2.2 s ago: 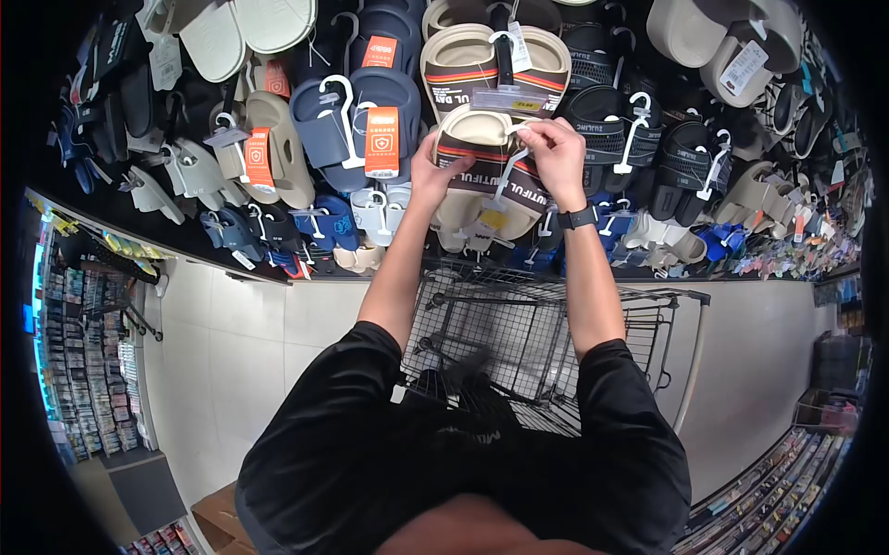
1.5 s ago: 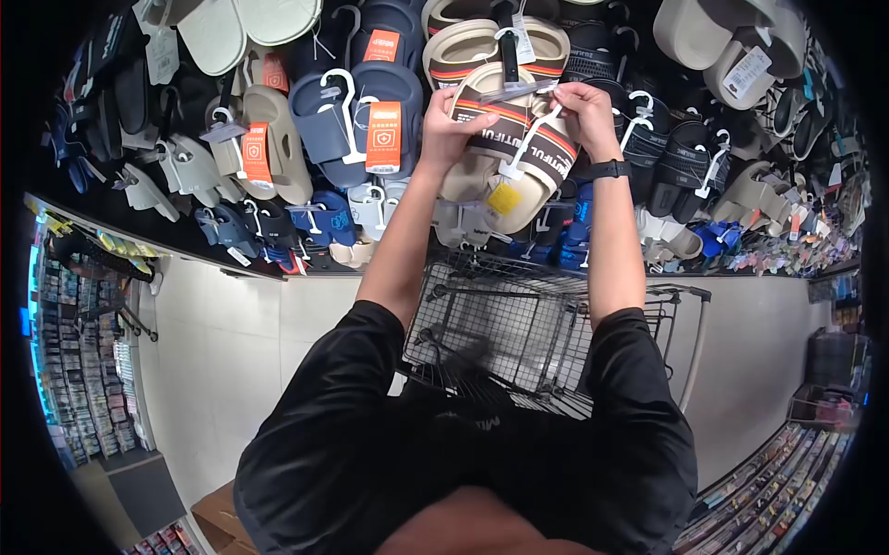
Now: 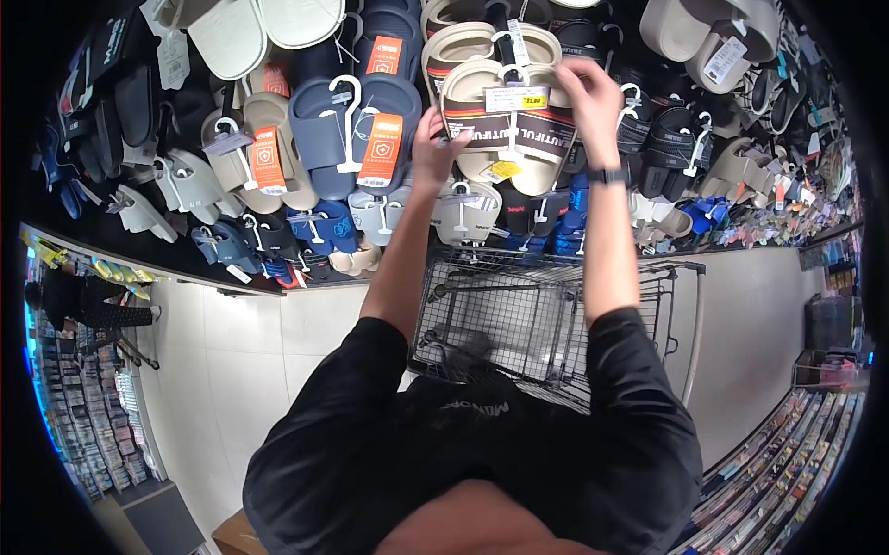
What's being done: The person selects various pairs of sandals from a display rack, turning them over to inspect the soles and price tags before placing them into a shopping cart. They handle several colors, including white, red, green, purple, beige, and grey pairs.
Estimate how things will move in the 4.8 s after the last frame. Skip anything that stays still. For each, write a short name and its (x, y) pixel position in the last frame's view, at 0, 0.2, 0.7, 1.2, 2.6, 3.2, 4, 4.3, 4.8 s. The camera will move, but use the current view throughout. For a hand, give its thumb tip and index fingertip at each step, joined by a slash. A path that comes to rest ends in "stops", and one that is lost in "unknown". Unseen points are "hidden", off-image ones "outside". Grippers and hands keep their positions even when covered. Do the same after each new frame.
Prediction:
wire shopping cart: (535, 326) (535, 326) (538, 335) (532, 365) (494, 422) (544, 446) (609, 477) (633, 448) (663, 436)
left hand: (469, 139)/(436, 111) (460, 261)/(446, 240) (437, 380)/(428, 381) (418, 389)/(410, 390) (418, 468)/(413, 463) (460, 432)/(467, 416) (373, 438)/(368, 439) (411, 437)/(408, 430) (567, 464)/(574, 452)
right hand: (561, 70)/(560, 68) (580, 263)/(574, 266) (532, 397)/(537, 402) (536, 420)/(539, 416) (640, 465)/(644, 470) (601, 540)/(601, 544) (542, 546)/(534, 553) (594, 532)/(606, 529) (621, 498)/(624, 496)

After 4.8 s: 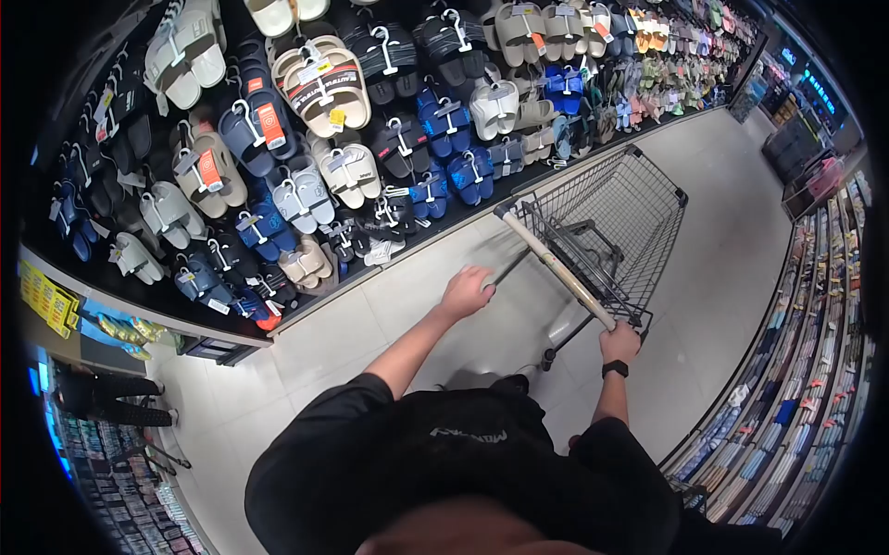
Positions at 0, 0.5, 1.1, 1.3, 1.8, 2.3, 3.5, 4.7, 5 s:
wire shopping cart: (600, 239) (647, 210) (672, 176) (673, 163) (694, 147) (715, 139) (730, 115) (748, 112) (749, 109)
left hand: (491, 289)/(490, 273) (587, 237)/(595, 222) (624, 193)/(621, 191) (634, 179)/(630, 178) (665, 166)/(662, 165) (691, 153)/(687, 151) (713, 119)/(710, 119) (730, 113)/(728, 111) (733, 109)/(731, 108)
right hand: (612, 331)/(616, 329) (655, 289)/(659, 289) (694, 261)/(694, 261) (702, 244)/(701, 245) (723, 222)/(723, 223) (739, 199)/(739, 200) (749, 161)/(749, 163) (761, 145)/(761, 146) (762, 142)/(762, 142)

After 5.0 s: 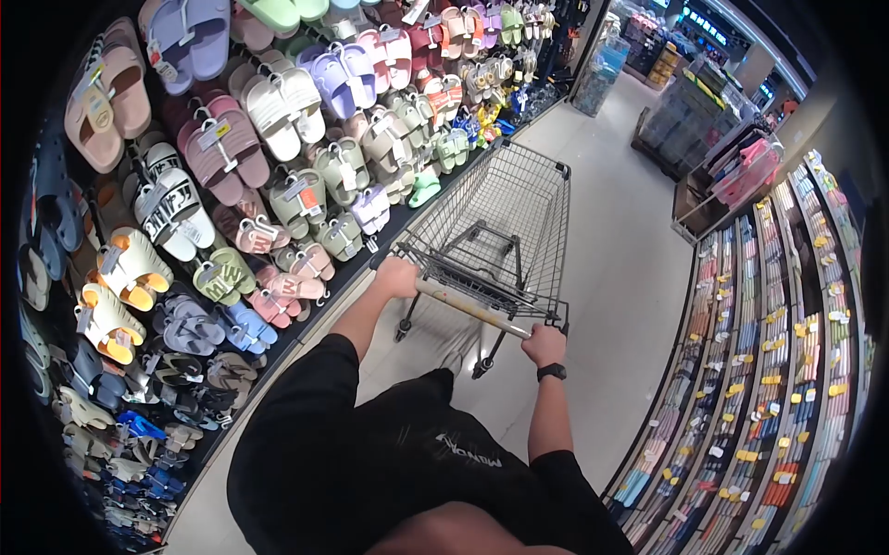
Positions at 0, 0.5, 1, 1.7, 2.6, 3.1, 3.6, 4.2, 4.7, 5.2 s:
wire shopping cart: (493, 233) (537, 197) (577, 186) (615, 187) (618, 188) (609, 162) (597, 143) (582, 126) (574, 113) (568, 106)
left hand: (409, 289)/(407, 281) (485, 241)/(480, 238) (586, 243)/(577, 241) (652, 214)/(647, 215) (598, 177)/(590, 181) (605, 160)/(598, 164) (608, 149)/(603, 155) (592, 129)/(589, 134) (590, 117)/(583, 119) (580, 108)/(575, 114)
right hand: (532, 340)/(534, 337) (591, 281)/(593, 279) (653, 244)/(655, 234) (677, 237)/(678, 222) (686, 188)/(693, 189) (666, 146)/(669, 146) (645, 113)/(648, 115) (634, 98)/(633, 96) (620, 84)/(618, 82) (612, 77)/(610, 75)

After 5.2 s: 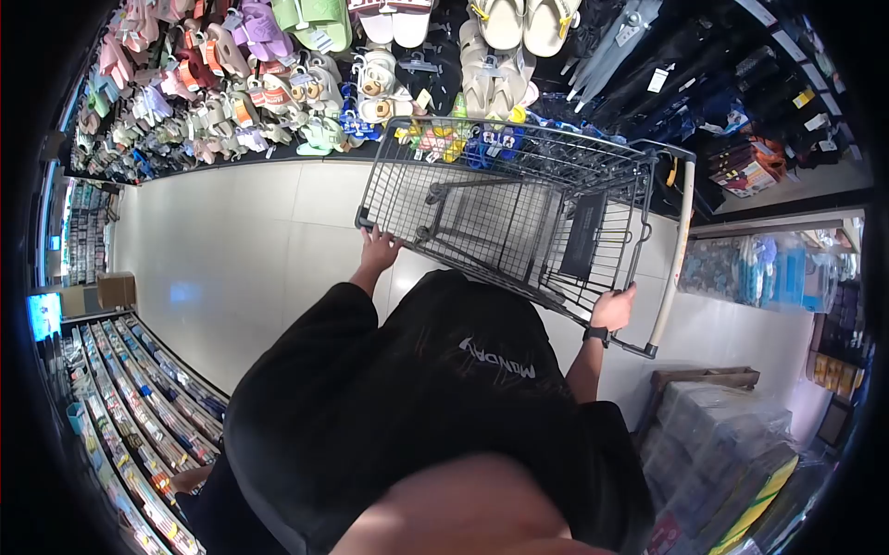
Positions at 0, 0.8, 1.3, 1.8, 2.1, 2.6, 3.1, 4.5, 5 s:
wire shopping cart: (517, 219) (537, 205) (537, 205) (537, 205) (537, 205) (537, 205) (537, 205) (527, 216) (511, 220)
cream flip-flops: (525, 22) (525, 22) (532, 5) (551, 15) (554, 59) (502, 106) (425, 119) (473, 210) (449, 225)
left hand: (402, 241)/(390, 236) (456, 158)/(451, 147) (530, 21)/(516, 6) (532, 0)/outside (537, 48)/(523, 41) (476, 65)/(493, 63) (434, 105)/(457, 95) (466, 174)/(462, 175) (447, 184)/(438, 186)
right hand: (620, 293)/(633, 286) (617, 199)/(637, 188) outside outside (581, 5)/(573, 10) (556, 173)/(545, 164) (553, 214)/(550, 190) (502, 253)/(508, 265) (501, 256)/(502, 264)

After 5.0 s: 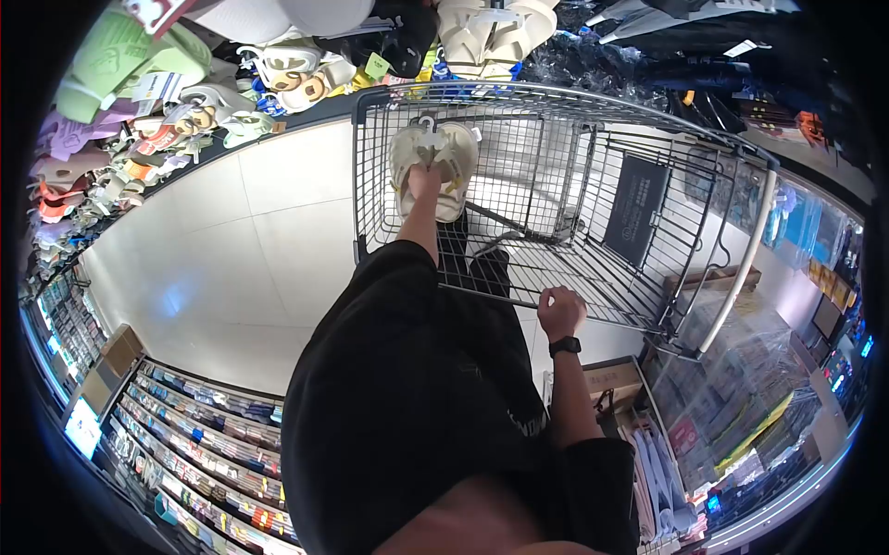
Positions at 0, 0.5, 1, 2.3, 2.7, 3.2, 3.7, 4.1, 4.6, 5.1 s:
wire shopping cart: (535, 201) (547, 186) (531, 213) (457, 198) (457, 198) (457, 198) (457, 198) (457, 198) (457, 198) (461, 205)
cream flip-flops: (433, 166) (329, 218) stops
white and maroon lettered slides: (264, 14) (264, 14) (264, 14) outside outside (303, 158) (331, 400) (345, 447) (383, 271) (417, 197)
left hand: (440, 164)/(427, 166) (423, 285)/(410, 272) (399, 321)/(376, 294) outside outside (272, 171)/(252, 138) (343, 434)/(363, 437) (368, 498)/(388, 502) (367, 294)/(381, 277) (417, 198)/(410, 190)
right hand: (548, 291)/(550, 298) (681, 334)/(699, 330) (691, 323)/(705, 327) unknown

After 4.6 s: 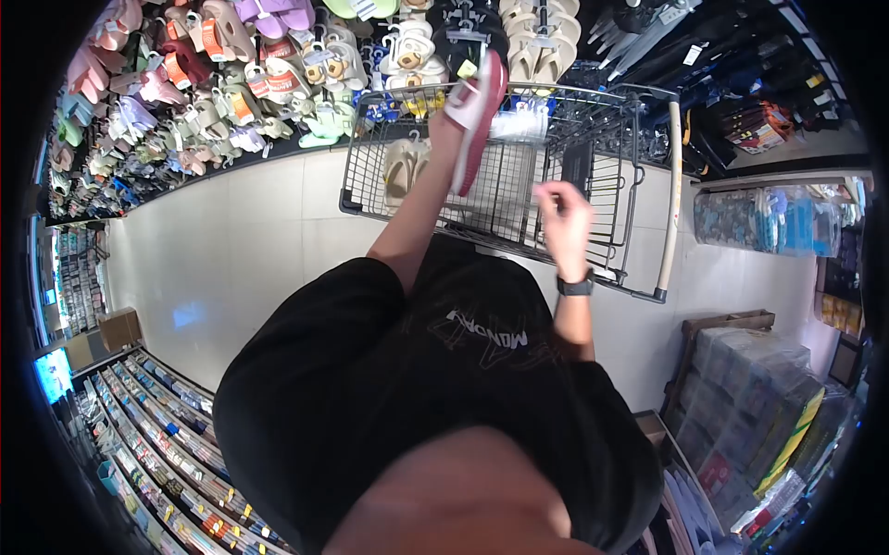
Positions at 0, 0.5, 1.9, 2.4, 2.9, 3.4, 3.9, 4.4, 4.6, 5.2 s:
wire shopping cart: (503, 180) (501, 204) (427, 169) (386, 169) stops
white and maroon lettered slides: (472, 118) (468, 184) (371, 191) stops
light green slides: (361, 7) (361, 7) (361, 7) outside (371, 16) (320, 102) (307, 161) (303, 134) (306, 122) (387, 155)
left hand: (469, 104)/(478, 100) (469, 181)/(464, 176) (340, 80)/(333, 68) outside (340, 15)/(332, 5) (282, 112)/(274, 113) (276, 184)/(264, 185) (276, 141)/(269, 147) (280, 129)/(273, 133) (371, 149)/(364, 154)
right hand: (537, 191)/(543, 190) (662, 210)/(676, 225) (516, 104)/(533, 92) outside outside (311, 152)/(320, 150) (297, 231)/(306, 229) (270, 213)/(264, 213) (264, 204)/(256, 203) (455, 172)/(463, 168)

